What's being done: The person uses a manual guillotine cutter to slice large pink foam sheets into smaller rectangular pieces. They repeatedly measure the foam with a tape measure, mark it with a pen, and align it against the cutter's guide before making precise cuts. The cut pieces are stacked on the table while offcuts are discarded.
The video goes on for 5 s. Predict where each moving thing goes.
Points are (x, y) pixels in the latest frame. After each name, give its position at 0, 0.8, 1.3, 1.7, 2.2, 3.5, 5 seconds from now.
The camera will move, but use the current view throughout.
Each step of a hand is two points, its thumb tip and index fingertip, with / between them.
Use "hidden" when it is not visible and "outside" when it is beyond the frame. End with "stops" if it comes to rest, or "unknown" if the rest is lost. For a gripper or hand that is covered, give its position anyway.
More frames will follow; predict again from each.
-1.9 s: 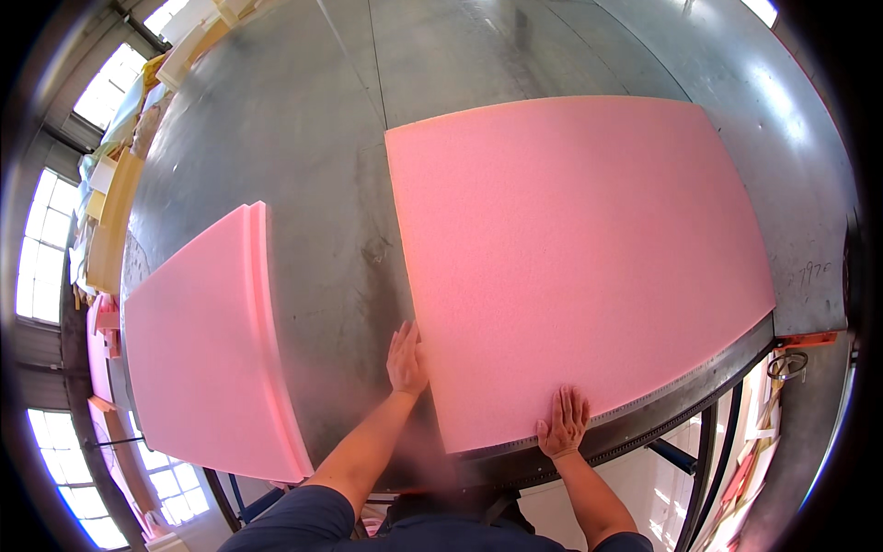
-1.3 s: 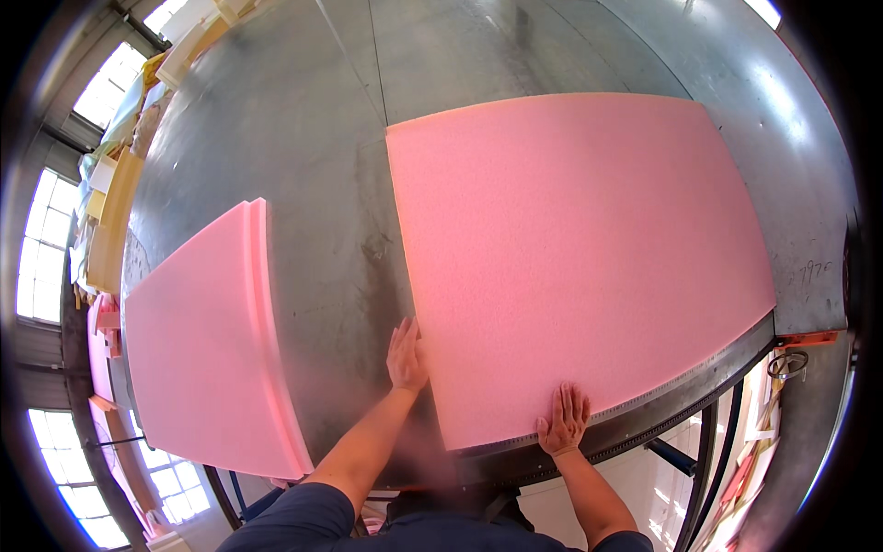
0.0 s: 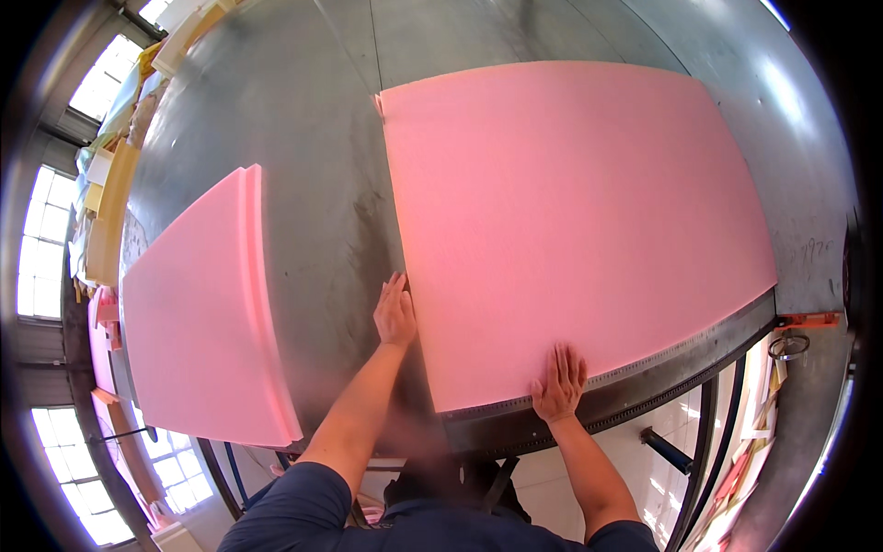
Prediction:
large pink foam sheet: (568, 221) (572, 234) (571, 243) (570, 249) (572, 254) (573, 280) (575, 306)
thin pink foam strip: hidden hidden hidden hidden hidden (389, 207) (395, 250)
left hand: (405, 292)/(403, 276) (400, 289)/(399, 273) (392, 291)/(390, 277) (388, 291)/(387, 277) (386, 290)/(383, 275) (382, 283)/(380, 266) (396, 265)/(389, 246)

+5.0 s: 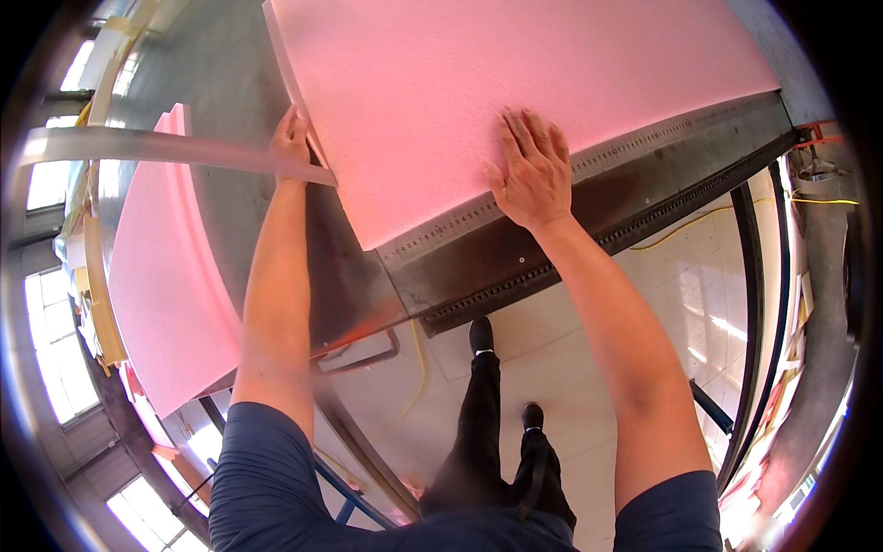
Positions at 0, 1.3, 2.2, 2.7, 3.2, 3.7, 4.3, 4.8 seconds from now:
large pink foam sheet: (497, 48) (500, 55) (480, 24) (465, 3) outside (422, 3) (286, 144) (286, 144)
thin pink foam strip: (297, 103) (255, 140) (290, 302) (305, 315) (321, 314) (302, 410) outside (348, 549)
left hand: (301, 117)/(294, 106) (252, 142)/(243, 133) (323, 355)/(335, 362) (325, 362)/(335, 369) (336, 359)/(344, 367) (274, 482)/(276, 484) outside outside

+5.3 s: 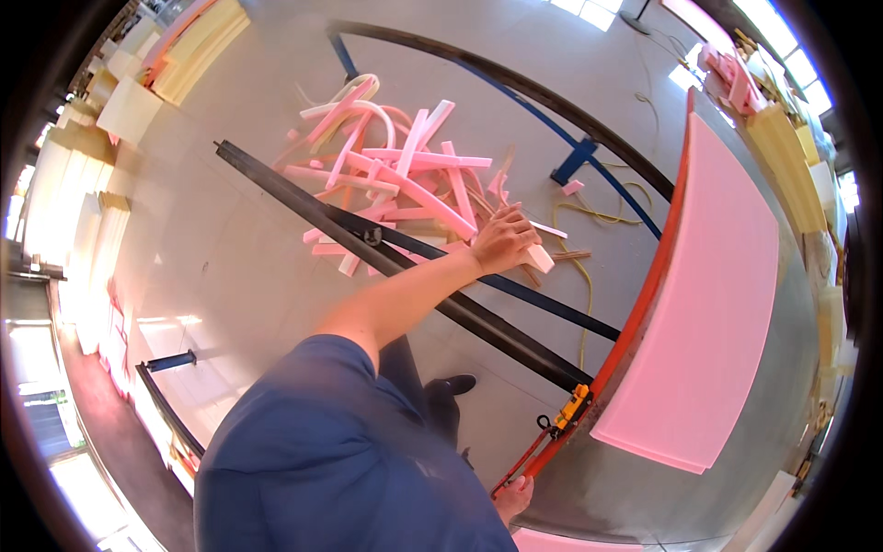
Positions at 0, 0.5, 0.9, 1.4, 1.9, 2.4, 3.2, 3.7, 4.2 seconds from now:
blue tape measure: (373, 236) (373, 236) (373, 236) (398, 236) hidden hidden hidden outside hidden
black marker pen: hidden hidden hidden hidden (362, 242) (479, 385) outside outside hidden
left hand: (530, 244)/(537, 240) (359, 231)/(357, 224) (367, 246)/(347, 230) (365, 250)/(356, 238) (346, 241)/(341, 244) (460, 377)/(461, 375) outside outside unknown
right hand: (522, 479)/(529, 476) (452, 367)/(458, 363) (395, 259)/(411, 265) (393, 253)/(412, 265) (402, 280)/(417, 288) (430, 398)/(434, 395) outside outside outside

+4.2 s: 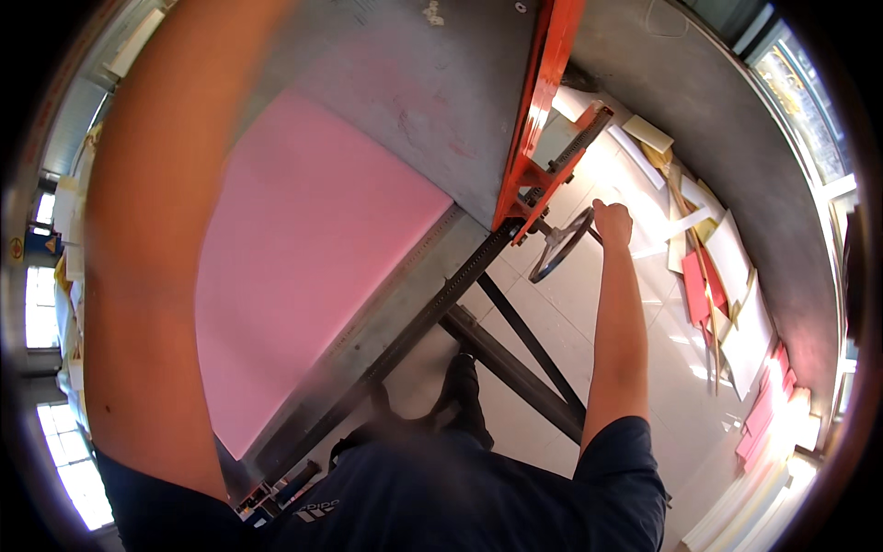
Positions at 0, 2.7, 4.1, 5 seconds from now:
large pink foam sheet: (297, 248) (297, 248) (297, 248) (275, 275)
metal handwheel: (561, 244) (545, 261) stops
grey metal guide fence with orange rim: (414, 83) (464, 93) (313, 107) (313, 107)
left hand: outside outside (268, 415)/(274, 418) (256, 425)/(259, 429)
right hand: (595, 205)/(608, 214) (562, 182)/(569, 181) (418, 292)/(419, 306) (375, 280)/(376, 289)

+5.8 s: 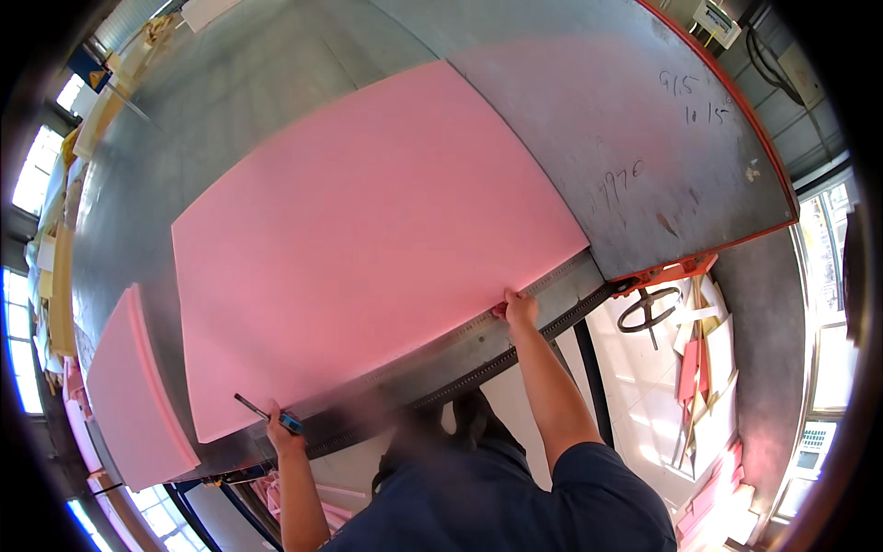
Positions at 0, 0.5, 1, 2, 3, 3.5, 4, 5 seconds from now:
large pink foam sheet: (370, 241) (370, 240) (366, 236) (350, 263) (344, 249) stops
blue tape measure: (290, 422) (298, 414) (293, 413) (338, 407) (392, 419) hidden hidden hidden
black marker pen: (251, 406) (268, 401) (264, 400) (301, 397) (403, 392) (379, 458) (292, 468) (260, 438)
small black pen cap: hidden hidden hidden hidden hidden hidden (285, 476) (231, 433)
left hand: (271, 399)/(278, 409) (286, 392)/(289, 400) (276, 391)/(282, 401) (315, 397)/(324, 402) (395, 413)/(391, 416) (380, 469)/(367, 469) (293, 480)/(286, 480) (214, 412)/(217, 419)
right hand: (506, 287)/(501, 296) (503, 288)/(499, 293) (498, 284)/(495, 296) (532, 293)/(532, 309) (413, 362)/(417, 368) (381, 453)/(396, 455) (292, 468)/(301, 464) (262, 445)/(270, 438)

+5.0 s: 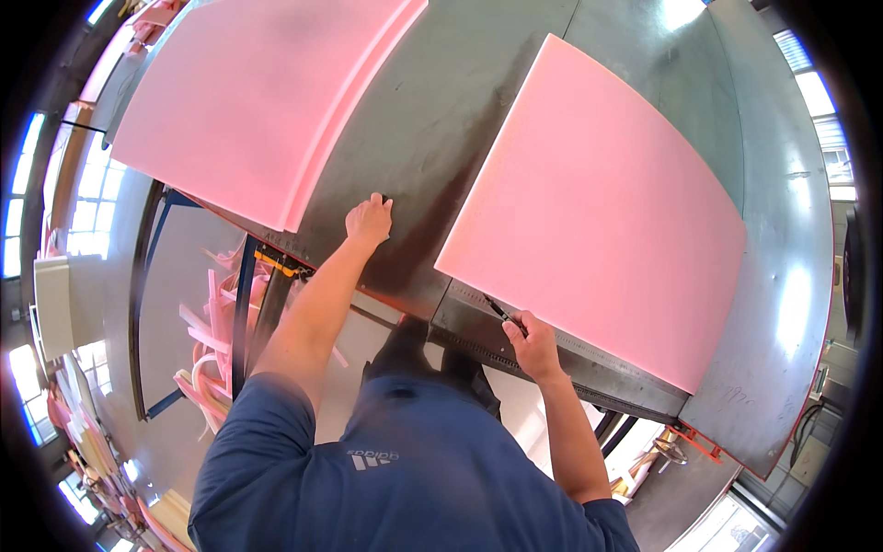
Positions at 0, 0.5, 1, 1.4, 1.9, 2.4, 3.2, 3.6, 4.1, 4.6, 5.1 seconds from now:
blue tape measure: hidden hidden (370, 228) (373, 224) (378, 267) (447, 319) stops
black marker pen: (501, 312) (507, 308) (509, 317) (513, 318) (524, 305) (471, 299) (490, 227) (502, 196) (498, 198) (498, 201) (509, 201)
small black pen cap: (415, 252) (382, 207) (391, 202) (399, 199) (385, 199) stops
left hand: (389, 202)/(376, 208) (386, 212)/(373, 215) (381, 205)/(376, 206) (401, 195)/(377, 201) (386, 242)/(387, 257) (461, 337)/(461, 313) (452, 296)/(457, 304) stops
right hand: (508, 324)/(513, 322) (510, 322)/(514, 318) (512, 330)/(516, 327) (516, 331)/(519, 329) (512, 316)/(515, 318) (460, 318)/(460, 311) (482, 241)/(488, 252) (491, 210)/(499, 222) (491, 210)/(497, 214) (492, 213)/(497, 210) (517, 211)/(517, 206)

